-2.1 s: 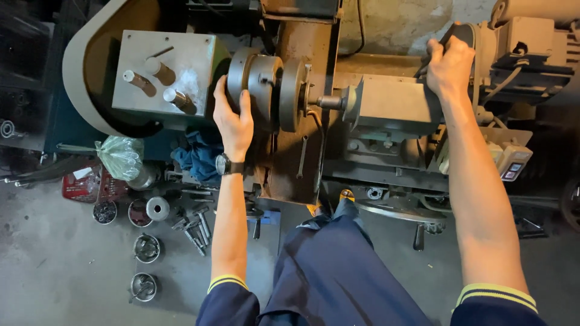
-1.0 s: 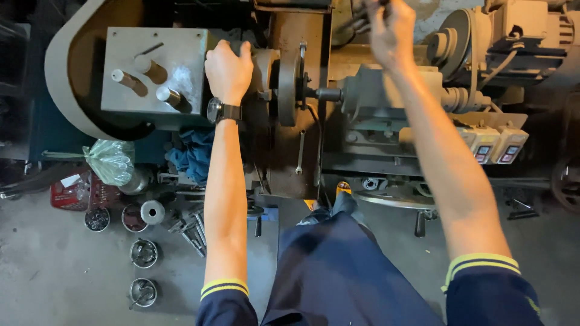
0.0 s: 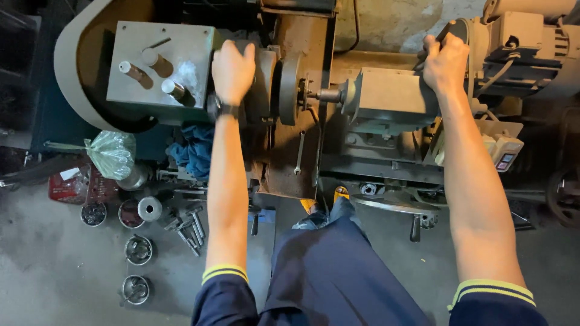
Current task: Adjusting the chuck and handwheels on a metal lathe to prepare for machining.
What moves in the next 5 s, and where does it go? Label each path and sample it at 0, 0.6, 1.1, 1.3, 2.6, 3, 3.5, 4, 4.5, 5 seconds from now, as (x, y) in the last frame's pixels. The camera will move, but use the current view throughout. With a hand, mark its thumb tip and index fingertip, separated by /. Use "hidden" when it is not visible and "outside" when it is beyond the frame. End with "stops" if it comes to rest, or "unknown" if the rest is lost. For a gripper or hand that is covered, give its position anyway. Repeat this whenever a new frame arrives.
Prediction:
round steel lathe chuck: (265, 86) (264, 84) (266, 90) (267, 86) (246, 93) (258, 84) (258, 82) (257, 79) (260, 80) (257, 83)
dark metal chuck key: (439, 40) (434, 42) (408, 31) (312, 27) hidden (425, 42) (424, 36) (424, 35) (424, 39) (422, 41)
left hand: (252, 47)/(237, 50) (245, 129)/(231, 120) (254, 44)/(240, 52) (251, 41)/(237, 46) (232, 149)/(222, 137) (252, 43)/(242, 47) (248, 143)/(237, 131) (245, 48)/(231, 38) (241, 128)/(227, 118) (251, 37)/(235, 45)
right hand: (431, 38)/(434, 54) (429, 39)/(432, 55) (411, 20)/(414, 34) outside/(318, 5) (386, 49)/(397, 44) (421, 39)/(426, 51) (421, 37)/(414, 45) (424, 36)/(416, 42) (422, 38)/(414, 45) (421, 35)/(418, 38)

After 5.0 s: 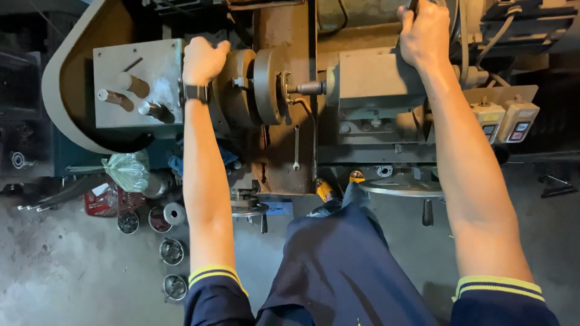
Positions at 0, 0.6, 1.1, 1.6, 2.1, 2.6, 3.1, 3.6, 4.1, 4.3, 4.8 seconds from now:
dark metal chuck key: (409, 14) (406, 10) (405, 7) (272, 23) (288, 19) (419, 13) (429, 8) (387, 129) hidden hidden hidden
left hand: (226, 42)/(213, 53) (247, 147)/(232, 138) (218, 50)/(208, 41) (220, 43)/(209, 54) (221, 42)/(210, 54) (235, 133)/(214, 124) (215, 45)/(202, 31) (238, 147)/(225, 138) (243, 194)/(235, 186) (240, 186)/(233, 179) (214, 65)/(194, 53)
right hand: (406, 7)/(404, 10) (406, 8)/(398, 18) (403, 5)/(401, 13) outside outside (411, 9)/(419, 25) (420, 4)/(426, 26) (370, 114)/(362, 110) (301, 143)/(303, 141) (297, 134)/(299, 135) (300, 122)/(304, 116)

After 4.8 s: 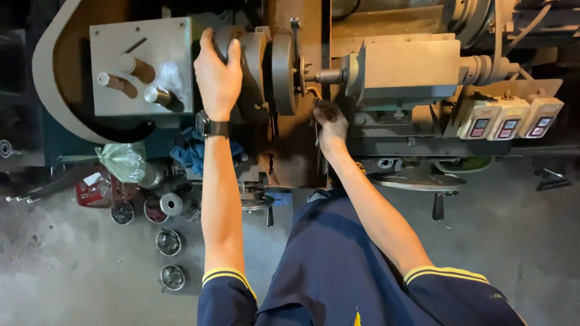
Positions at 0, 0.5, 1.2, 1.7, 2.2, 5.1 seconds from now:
small silver spanner: (317, 129) (313, 115) (312, 148) stops
curved grey-green chuck guard: hidden hidden outside outside hidden (218, 75)
left hand: (232, 44)/(210, 31) (230, 40)/(219, 34) (228, 32)/(210, 23) outside unknown
right hand: (315, 111)/(320, 104) (310, 99)/(311, 95) (329, 123)/(336, 117) (438, 29)/(451, 27) (442, 33)/(446, 30) unknown

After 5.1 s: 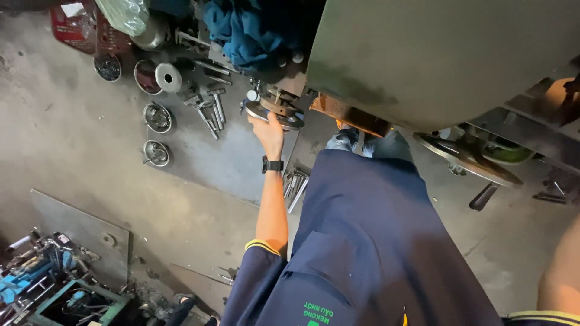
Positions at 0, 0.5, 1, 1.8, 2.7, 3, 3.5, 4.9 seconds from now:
small steel handwheel: (274, 115) (276, 118) (262, 118) (262, 118) (262, 118) (268, 115) (261, 109) (260, 110)
large steel handwheel with black handle: (468, 159) (468, 159) (468, 159) (468, 159) (468, 159) (461, 161) (453, 158) (460, 165)
left hand: (271, 114)/(253, 112) (259, 105)/(258, 106) (232, 128)/(227, 120) outside (250, 147)/(251, 149) (244, 118)/(249, 124) (252, 106)/(231, 104) (251, 105)/(233, 102)

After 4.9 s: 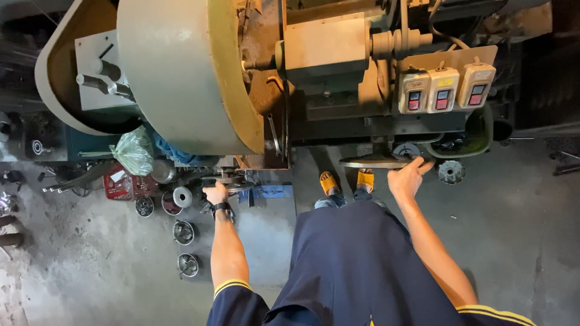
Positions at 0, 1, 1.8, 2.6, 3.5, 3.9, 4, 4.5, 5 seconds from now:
large steel handwheel with black handle: (381, 163) (382, 163) (382, 162) (384, 162) (392, 161) stops
left hand: (217, 184)/(205, 187) (218, 184)/(209, 187) (217, 184)/(209, 187) (220, 178)/(205, 188) (239, 188)/(210, 186) stops
right hand: (397, 175)/(413, 162) (399, 175)/(414, 162) (399, 175)/(415, 161) (409, 170)/(419, 159) (345, 177)/(348, 182) (383, 178)/(386, 178) (409, 176)/(412, 179) (387, 177)/(394, 179) (354, 179)/(356, 183)

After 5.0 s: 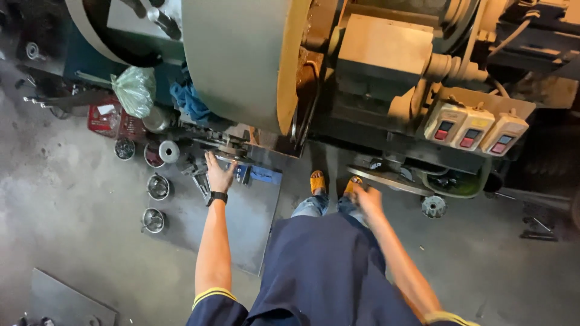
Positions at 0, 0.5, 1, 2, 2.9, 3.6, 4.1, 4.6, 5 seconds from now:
left hand: (237, 161)/(209, 150) (237, 159)/(209, 148) (236, 160)/(209, 150) (221, 154)/(209, 159) (238, 163)/(209, 151) stops
right hand: (354, 186)/(354, 191) (411, 201)/(417, 204) (337, 179)/(343, 185) (414, 208)/(414, 213) (397, 203)/(398, 206) (345, 186)/(348, 189) (387, 201)/(389, 204) (403, 204)/(406, 208) (339, 185)/(346, 191)

